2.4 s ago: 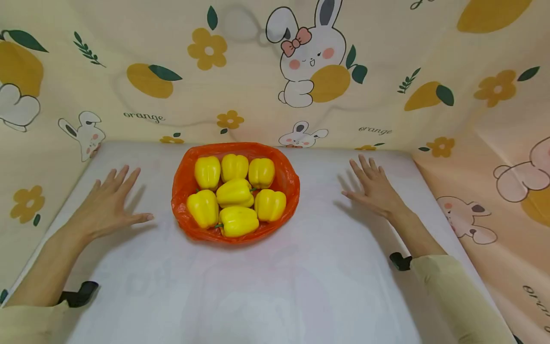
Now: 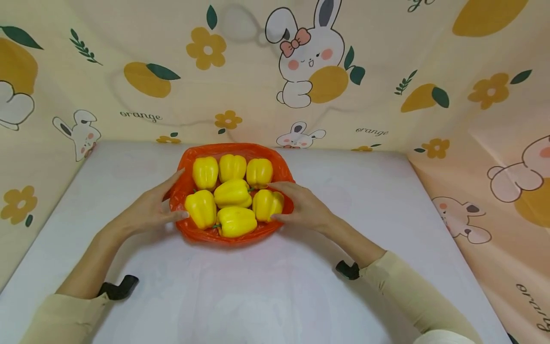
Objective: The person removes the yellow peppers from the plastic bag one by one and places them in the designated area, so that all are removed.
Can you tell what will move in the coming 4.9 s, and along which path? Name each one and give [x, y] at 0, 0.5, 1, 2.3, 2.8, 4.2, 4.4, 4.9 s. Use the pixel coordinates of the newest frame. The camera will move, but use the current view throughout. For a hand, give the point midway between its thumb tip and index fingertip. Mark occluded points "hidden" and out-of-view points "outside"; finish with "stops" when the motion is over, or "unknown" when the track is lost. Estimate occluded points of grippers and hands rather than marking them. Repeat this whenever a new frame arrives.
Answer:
yellow bell pepper: [267, 205] [267, 205] [271, 200] [300, 167] [309, 158] [313, 158] stops
right hand: [274, 202] [270, 205] [275, 200] [305, 165] [315, 157] [320, 155] [321, 155] [325, 149]

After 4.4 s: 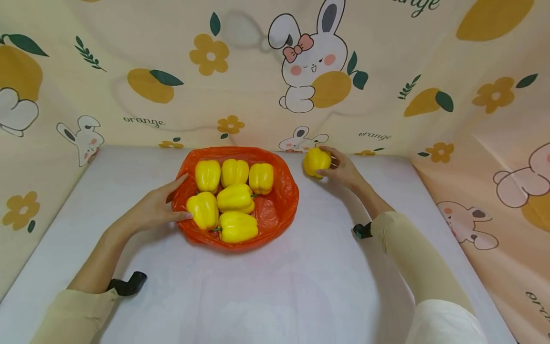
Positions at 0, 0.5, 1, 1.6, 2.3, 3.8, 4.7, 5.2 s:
yellow bell pepper: [261, 178] [261, 178] [261, 178] [261, 178] [261, 178] [262, 173] [273, 153] [286, 148]
right hand: [324, 159] [328, 153] [320, 152] [296, 161] [273, 170] [266, 172] [277, 151] [290, 146]

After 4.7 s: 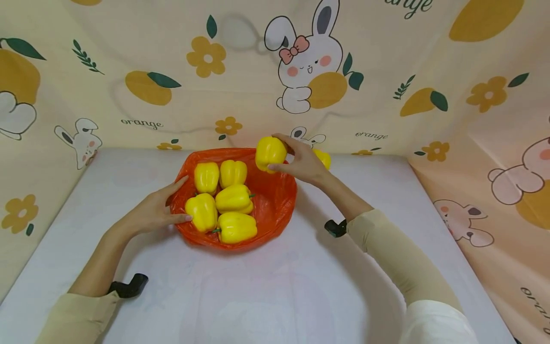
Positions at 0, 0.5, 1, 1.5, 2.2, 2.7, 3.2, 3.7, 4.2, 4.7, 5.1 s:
yellow bell pepper: [271, 154] [283, 149] [300, 144] [316, 143] [334, 147] [342, 153] [344, 160] [340, 166] stops
right hand: [274, 151] [288, 147] [305, 142] [322, 139] [340, 144] [349, 150] [350, 157] [347, 163] [347, 160] [346, 151] [332, 150]

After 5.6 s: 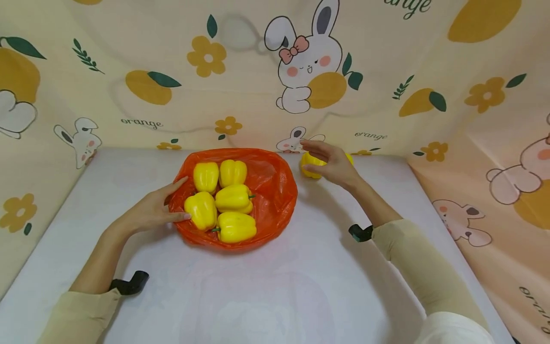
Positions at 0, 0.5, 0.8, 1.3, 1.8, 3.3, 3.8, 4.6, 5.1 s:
yellow bell pepper: [233, 173] [233, 173] [233, 173] [233, 173] [233, 173] [236, 170] [245, 162] [273, 153] [291, 150]
right hand: [308, 155] [282, 162] [268, 163] [255, 167] [247, 170] [244, 169] [254, 159] [282, 151] [302, 148]

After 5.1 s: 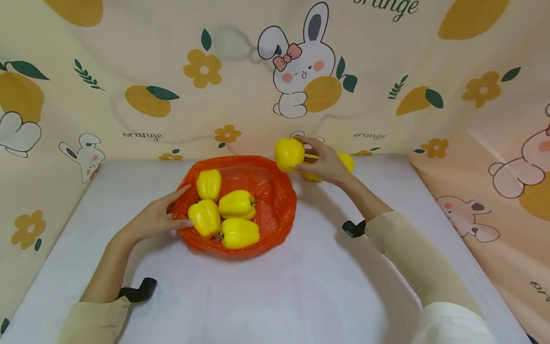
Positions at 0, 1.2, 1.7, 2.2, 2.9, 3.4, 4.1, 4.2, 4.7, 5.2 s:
yellow bell pepper: [290, 154] [335, 147] [349, 149] [360, 154] [366, 165] [364, 169] stops
right hand: [300, 151] [348, 144] [362, 146] [373, 149] [377, 161] [375, 165] [375, 167] [375, 167] [379, 166] [375, 158]

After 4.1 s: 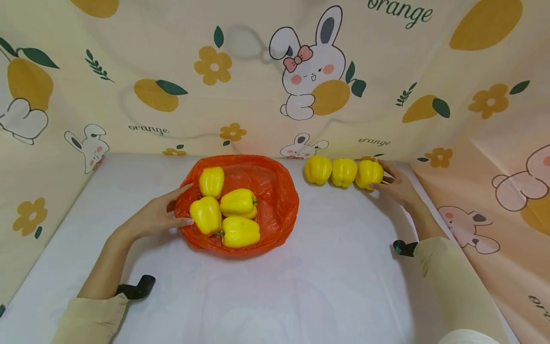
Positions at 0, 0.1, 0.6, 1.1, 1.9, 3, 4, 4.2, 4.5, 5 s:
yellow bell pepper: [238, 203] [238, 203] [238, 203] [238, 203] [238, 203] [238, 203] [239, 203] [239, 204] [241, 200] [252, 190]
right hand: [378, 172] [379, 172] [383, 171] [380, 163] [333, 166] [264, 184] [245, 201] [245, 204] [247, 199] [258, 187]

